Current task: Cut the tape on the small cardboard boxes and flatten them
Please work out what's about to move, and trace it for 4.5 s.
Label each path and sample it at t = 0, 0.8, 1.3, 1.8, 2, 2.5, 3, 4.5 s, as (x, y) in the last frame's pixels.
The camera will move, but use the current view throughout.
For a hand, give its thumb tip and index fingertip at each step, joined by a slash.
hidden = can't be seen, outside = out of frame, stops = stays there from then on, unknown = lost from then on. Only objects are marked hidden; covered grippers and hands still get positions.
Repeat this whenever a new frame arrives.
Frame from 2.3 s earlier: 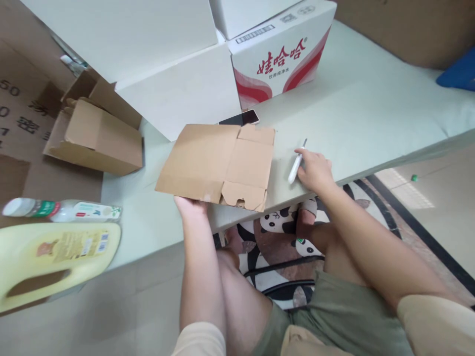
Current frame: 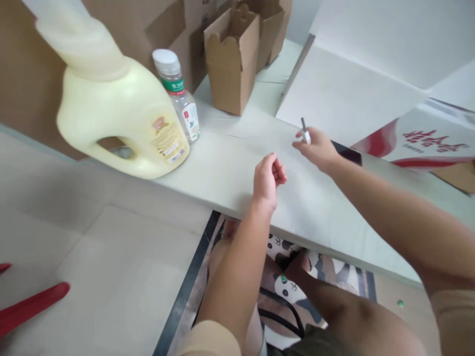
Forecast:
white utility knife: (305, 133) (373, 155) outside outside outside outside outside (472, 255)
small brown cardboard box: (232, 61) (297, 130) (368, 234) (375, 213) (380, 216) (400, 227) (362, 196) (362, 116)
left hand: (275, 153)/(277, 166) (226, 148)/(239, 161) (377, 208)/(362, 187) (380, 196)/(369, 188) (385, 209)/(382, 194) (389, 272)/(400, 232) (380, 220)/(374, 181) (352, 196)/(337, 193)
right hand: (295, 143)/(295, 138) (345, 152)/(339, 146) (425, 229)/(413, 224) (473, 257)/(420, 239) (449, 240)/(436, 227) (430, 229)/(426, 223) (446, 232)/(407, 222) (414, 232)/(396, 203)

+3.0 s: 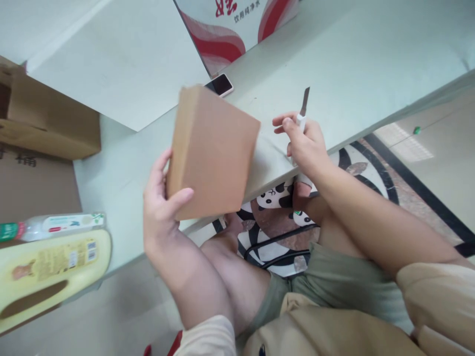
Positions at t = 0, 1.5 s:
white utility knife: (302, 116) (275, 143)
small brown cardboard box: (212, 153) (47, 161)
left hand: (196, 189)/(174, 153) (197, 167)/(206, 163)
right hand: (282, 116)/(271, 126) (257, 147)/(247, 122)

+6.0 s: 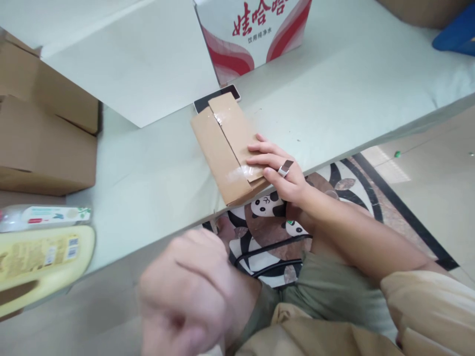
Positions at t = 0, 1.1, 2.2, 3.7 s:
white utility knife: (284, 169) (311, 136) (297, 209) (354, 193)
left hand: (192, 329)/(213, 303) (233, 203)/(247, 190) (250, 195)/(255, 190) (248, 191)/(242, 189)
right hand: (263, 173)/(243, 165) (316, 119)/(309, 130) (274, 185)/(279, 196) (351, 174)/(352, 178)

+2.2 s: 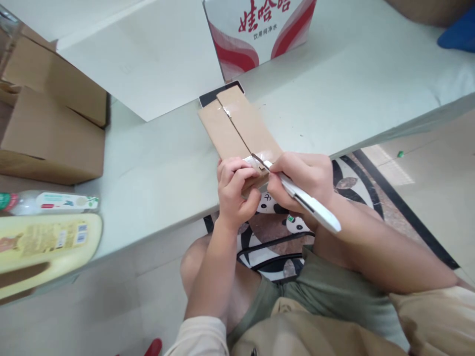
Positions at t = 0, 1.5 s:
white utility knife: (297, 194) (352, 175)
left hand: (252, 184)/(258, 179) (251, 179)/(245, 177)
right hand: (276, 172)/(280, 182) (348, 155)/(350, 163)

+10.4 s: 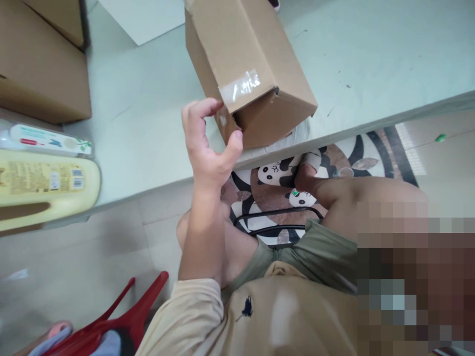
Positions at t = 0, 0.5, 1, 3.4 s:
white utility knife: hidden hidden (355, 101) (380, 76)
small taped cardboard box: (249, 69) (235, 67) (228, 72) hidden
left hand: (244, 132)/(219, 110) (214, 128)/(202, 108) (207, 127)/(202, 120) unknown

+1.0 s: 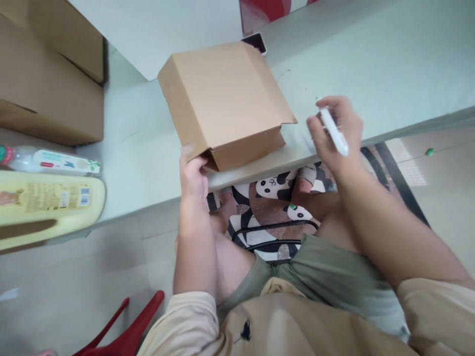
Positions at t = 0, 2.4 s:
white utility knife: (332, 130) (351, 110)
right hand: (308, 113)/(315, 106) (333, 93)/(334, 94)

